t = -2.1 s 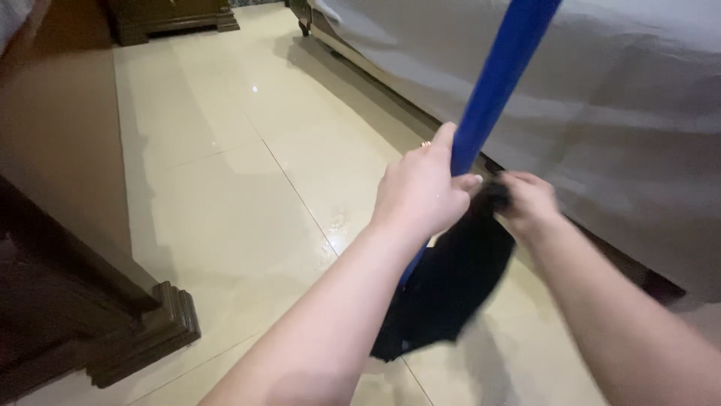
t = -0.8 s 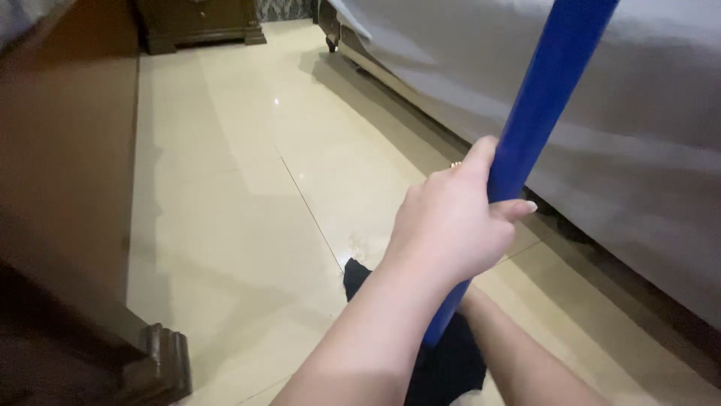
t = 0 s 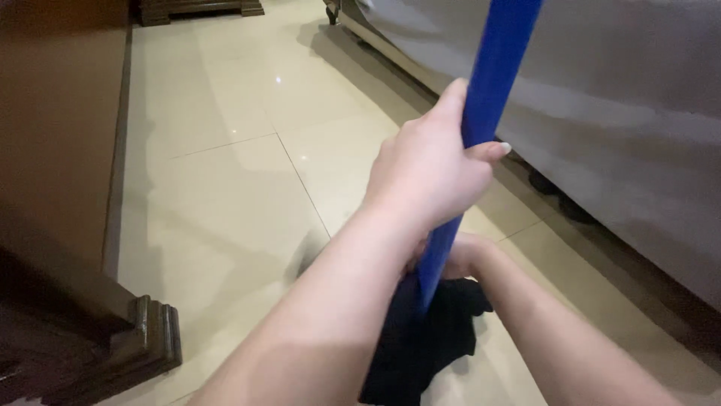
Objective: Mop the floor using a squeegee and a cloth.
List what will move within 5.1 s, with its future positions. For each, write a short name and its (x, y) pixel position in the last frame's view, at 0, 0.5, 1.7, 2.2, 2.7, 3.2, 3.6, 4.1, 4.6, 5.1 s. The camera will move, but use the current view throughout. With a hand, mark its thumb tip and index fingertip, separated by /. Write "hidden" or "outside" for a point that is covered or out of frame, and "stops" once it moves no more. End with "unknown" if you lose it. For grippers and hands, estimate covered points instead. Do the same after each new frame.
blue-handled squeegee: (481, 118) (499, 126) outside outside hidden outside outside outside outside outside
black cloth: (422, 336) (418, 342) (465, 352) (582, 247) hidden (514, 285) (388, 34) outside outside outside
left hand: (498, 147)/(470, 89) (516, 165)/(484, 104) (446, 181)/(412, 145) (489, 21)/(412, 22) unknown
right hand: (409, 236)/(396, 244) (438, 246)/(429, 243) outside outside unknown

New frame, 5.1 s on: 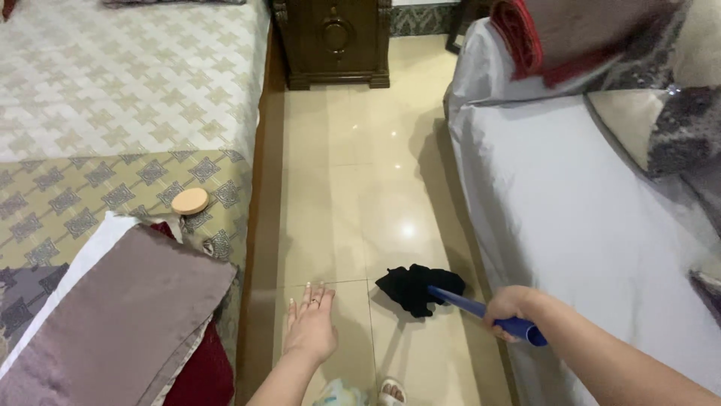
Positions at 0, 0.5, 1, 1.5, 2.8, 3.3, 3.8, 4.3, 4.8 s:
blue-handled squeegee: (473, 308) (461, 237) (437, 182) (426, 138) (422, 41) (436, 32) outside (438, 20) (434, 34)
black cloth: (417, 288) (404, 223) (385, 169) (380, 129) (389, 32) (406, 25) outside outside (418, 7)
left hand: (327, 330)/(329, 291) (316, 227)/(321, 201) (294, 159)/(305, 140) (308, 108)/(312, 90) outside outside outside outside outside
right hand: (485, 326)/(490, 327) (471, 251)/(480, 249) (448, 195)/(454, 194) (434, 149)/(443, 144) (428, 49)/(434, 48) (437, 44)/(443, 42) (449, 2)/(454, 5) (440, 26)/(443, 31) (443, 42)/(446, 44)

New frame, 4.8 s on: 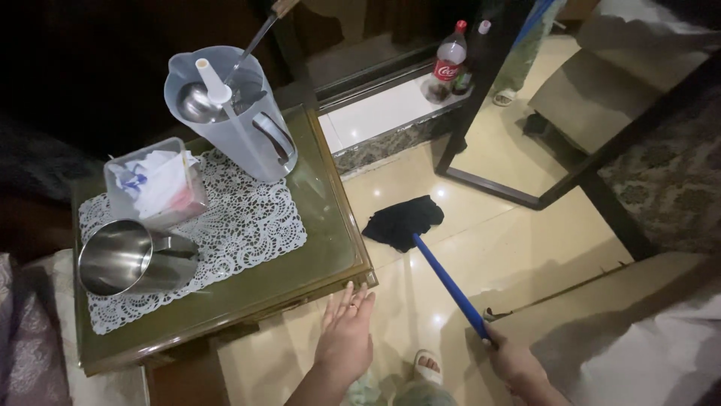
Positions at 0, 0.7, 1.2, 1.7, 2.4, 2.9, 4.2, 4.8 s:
blue-handled squeegee: (455, 293) (437, 196) (443, 223) (455, 285) (429, 202) (442, 227) (441, 232) (442, 197)
black cloth: (403, 222) (394, 155) (402, 180) (403, 227) (386, 171) (395, 192) (393, 192) (392, 162)
left hand: (363, 333)/(369, 294) (388, 281)/(379, 240) (392, 296)/(383, 253) (388, 329)/(378, 283) (388, 293)/(374, 254) (392, 311)/(382, 269) (366, 299)/(363, 266) (375, 262)/(367, 231)
right hand: (486, 340)/(486, 323) (459, 219)/(457, 213) (464, 248)/(460, 237) (484, 326)/(483, 307) (450, 221)/(447, 215) (464, 249)/(458, 238) (461, 253)/(462, 239) (464, 214)/(462, 205)

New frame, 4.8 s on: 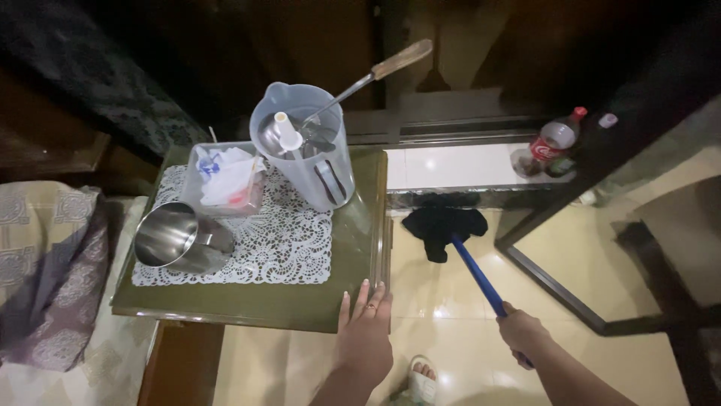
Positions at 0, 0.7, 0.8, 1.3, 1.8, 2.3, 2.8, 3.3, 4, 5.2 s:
blue-handled squeegee: (483, 284) (481, 354) (482, 345) (480, 282) (485, 283) (493, 362) outside (480, 364) (477, 385) (499, 396)
black cloth: (444, 227) (447, 275) (444, 269) (447, 225) (451, 224) (458, 281) (465, 321) (488, 290) (484, 305) (533, 343)
left hand: (380, 331)/(386, 295) (358, 339)/(375, 306) (356, 331)/(372, 299) (382, 297)/(394, 260) (393, 316)/(406, 281) (367, 337)/(390, 302) (356, 350)/(386, 322) (385, 315)/(410, 289) (386, 305)/(420, 289) (418, 297)/(452, 285)
right hand: (500, 314)/(502, 302) outside/(499, 394) (506, 404)/(510, 393) (495, 316)/(500, 309) (501, 318)/(505, 304) outside outside (469, 405)/(478, 402) outside outside

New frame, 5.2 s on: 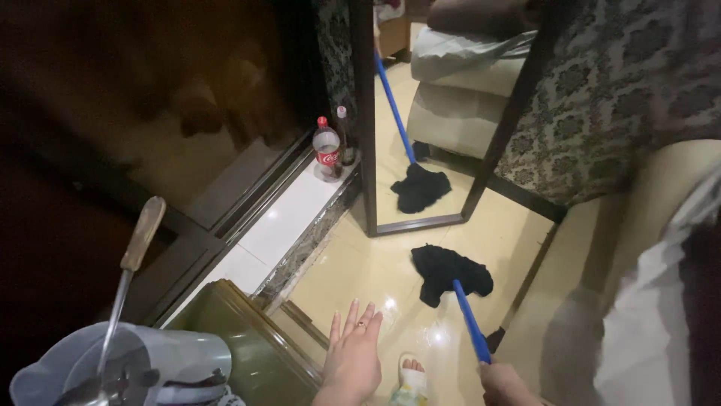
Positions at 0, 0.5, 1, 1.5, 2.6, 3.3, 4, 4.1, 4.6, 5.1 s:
blue-handled squeegee: (472, 327) (491, 301) (487, 357) (468, 351) (523, 303) (487, 386) (527, 299) (534, 292) (526, 303) (481, 402)
black cloth: (451, 273) (462, 251) (463, 293) (470, 295) (515, 244) (486, 307) (515, 245) (518, 239) (510, 250) (463, 322)
left hand: (366, 354)/(376, 315) (381, 344)/(387, 307) (373, 371)/(387, 331) (371, 360)/(386, 322) (409, 329)/(418, 289) (388, 385)/(402, 343) (380, 341)/(384, 303) (379, 340)/(382, 302) (372, 359)/(371, 316) outside/(358, 387)
right hand: (480, 366)/(485, 365) (506, 332)/(504, 327) (497, 405)/(494, 391) (463, 377)/(463, 374) (526, 325)/(523, 335) outside (525, 319)/(522, 326) (534, 312)/(532, 318) (533, 329)/(529, 331) outside

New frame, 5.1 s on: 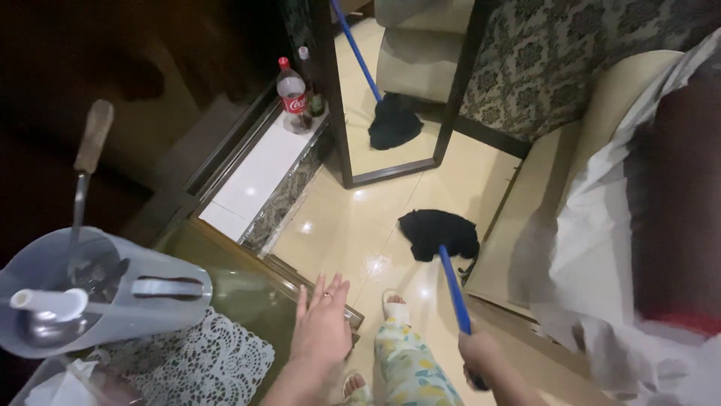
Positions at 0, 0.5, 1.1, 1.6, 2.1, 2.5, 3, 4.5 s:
blue-handled squeegee: (457, 299) (455, 309) (479, 240) (477, 266) (494, 360) (492, 365) (447, 272) (502, 318)
black cloth: (438, 233) (431, 238) (442, 199) (441, 226) (438, 309) (426, 312) (390, 248) (446, 277)
left hand: (339, 319)/(343, 281) (355, 330)/(359, 294) (396, 331)/(381, 292) (418, 388)/(401, 342) outside outside outside outside
right hand: (463, 330)/(461, 326) (462, 351)/(468, 342) (496, 264)/(496, 262) (497, 295)/(495, 288) (525, 399)/(524, 380) outside/(540, 403) (475, 293)/(470, 283) (524, 343)/(527, 334)

